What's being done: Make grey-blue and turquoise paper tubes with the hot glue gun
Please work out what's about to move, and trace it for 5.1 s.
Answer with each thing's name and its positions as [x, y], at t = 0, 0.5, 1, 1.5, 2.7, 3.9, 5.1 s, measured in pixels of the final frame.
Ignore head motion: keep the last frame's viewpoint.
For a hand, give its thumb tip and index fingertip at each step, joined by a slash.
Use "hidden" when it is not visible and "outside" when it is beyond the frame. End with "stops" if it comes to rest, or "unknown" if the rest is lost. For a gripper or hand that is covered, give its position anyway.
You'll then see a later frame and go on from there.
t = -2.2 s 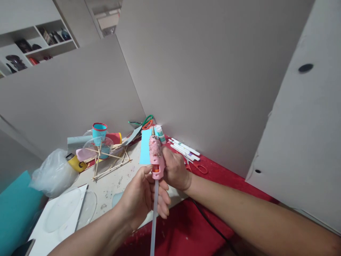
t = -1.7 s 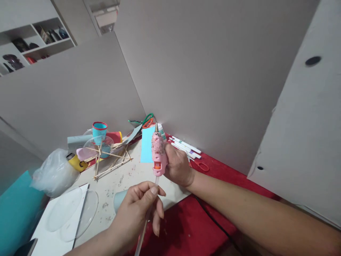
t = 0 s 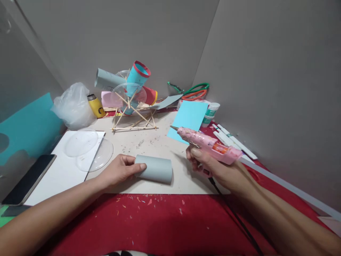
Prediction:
pink hot glue gun: [207, 144] [210, 148] [217, 141] [219, 146] [174, 182] [162, 184] [172, 173]
grey-blue paper tube: [154, 169] [155, 163] [150, 149] [168, 168] [132, 151] stops
translucent glue stick: [282, 183] [298, 202] [307, 192] [332, 211] [236, 227] [204, 212] [212, 204]
left hand: [147, 164]/[136, 175] [146, 155]/[138, 166] [134, 147]/[127, 163] [147, 182]/[154, 181] [133, 158]/[139, 169] [137, 160]/[136, 176] [134, 158]/[137, 173]
right hand: [190, 148]/[178, 135] [187, 154]/[179, 148] [194, 145]/[193, 157] [189, 155]/[192, 159] [164, 181]/[155, 166] [156, 188]/[150, 180] [165, 176]/[158, 167]

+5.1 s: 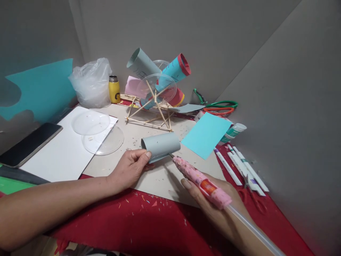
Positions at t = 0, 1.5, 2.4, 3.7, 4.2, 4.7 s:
pink hot glue gun: [199, 181] [188, 163] hidden [194, 153] stops
grey-blue paper tube: [161, 146] [164, 147] [179, 159] [179, 165] [183, 169] [181, 170]
translucent glue stick: [256, 230] [162, 210] stops
left hand: [153, 153]/[150, 169] [147, 148]/[149, 154] [165, 162]/[167, 176] [171, 173]/[173, 171] [175, 179]/[180, 171] [176, 179]/[181, 171]
right hand: [182, 181]/[175, 169] [190, 169]/[194, 161] [188, 166]/[183, 164] [182, 176]/[178, 175] [183, 178]/[180, 180] [181, 181]/[181, 184]

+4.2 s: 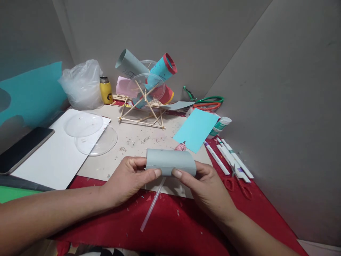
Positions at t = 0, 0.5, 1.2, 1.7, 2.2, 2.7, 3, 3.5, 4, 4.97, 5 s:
grey-blue paper tube: [171, 162] [169, 164] [167, 160] [172, 156] [171, 158] [171, 157] [170, 155] [165, 158] [161, 149] [176, 155] [174, 157]
left hand: [164, 172]/[169, 164] [164, 172]/[169, 164] [161, 168]/[164, 164] [157, 163]/[153, 171] [153, 160]/[151, 175] [158, 164]/[160, 165] [158, 164]/[160, 165] [160, 165]/[160, 169] [155, 163]/[155, 169] [147, 171]/[153, 163] [149, 173]/[155, 166]
right hand: [171, 170]/[169, 173] [170, 173]/[170, 176] [175, 168]/[169, 164] [179, 163]/[173, 157] [179, 164]/[173, 158] [178, 165]/[172, 160] [182, 163]/[173, 154] [178, 164]/[168, 159] [195, 154]/[187, 149] [182, 158]/[181, 151] [182, 159]/[180, 152]

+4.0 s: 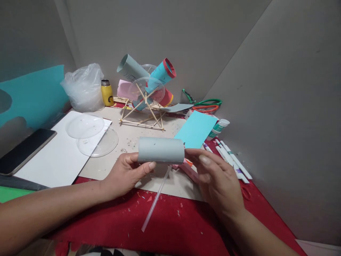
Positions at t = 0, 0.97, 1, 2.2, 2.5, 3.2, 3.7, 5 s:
grey-blue paper tube: [161, 150] [176, 156] [175, 158] [174, 160] [178, 174] [174, 196] [176, 211] [172, 174]
left hand: [156, 164]/[156, 170] [148, 171]/[155, 163] [150, 173]/[156, 167] [138, 153]/[137, 148] [151, 155]/[154, 148] [153, 180]/[163, 178] [151, 192]/[166, 189] [155, 175]/[150, 180]
right hand: [195, 155]/[187, 151] [183, 159]/[181, 152] [182, 160]/[180, 153] [186, 158]/[184, 153] [185, 163]/[183, 157] [181, 179]/[178, 160] [183, 192]/[171, 192] [174, 178]/[178, 183]

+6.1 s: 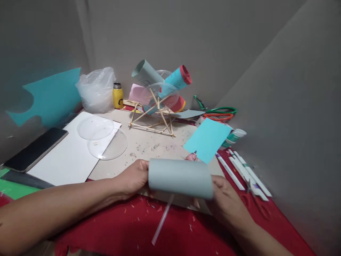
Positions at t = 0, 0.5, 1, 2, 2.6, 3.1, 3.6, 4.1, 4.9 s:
grey-blue paper tube: [180, 178] [172, 174] [169, 183] [162, 158] [189, 156] [175, 165] [181, 162] [186, 161] [182, 167]
left hand: [166, 181]/[167, 186] [172, 177]/[170, 181] [172, 183]/[168, 187] [164, 173]/[156, 181] [154, 149]/[154, 153] [168, 166]/[159, 153] [161, 158]/[158, 146] [174, 175]/[171, 171] [174, 174]/[169, 179]
right hand: [194, 180]/[196, 202] [200, 179]/[204, 199] [193, 189]/[207, 207] [201, 180]/[195, 165] [203, 171]/[195, 176] [193, 185]/[181, 188] [194, 180]/[188, 187] [202, 177]/[192, 182] [191, 181]/[180, 183]

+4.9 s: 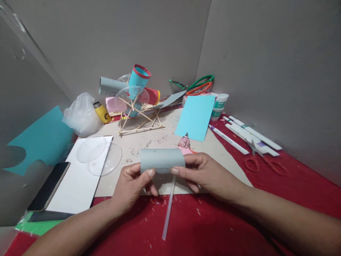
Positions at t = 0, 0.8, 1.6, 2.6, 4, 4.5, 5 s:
pink hot glue gun: [185, 146] [185, 146] [185, 146] [177, 163] stops
grey-blue paper tube: [163, 161] [169, 155] [166, 158] [145, 155] [150, 157] stops
left hand: [155, 170]/[157, 176] [139, 160]/[150, 161] [154, 169]/[158, 173] [148, 168]/[147, 167] [150, 168]/[151, 164] [151, 168]/[152, 167] [150, 169]/[151, 167]
right hand: [169, 172]/[168, 176] [175, 158]/[174, 163] [171, 168]/[169, 172] [176, 156]/[174, 156] [179, 159]/[180, 158] [180, 163]/[181, 158] [179, 163]/[180, 160]

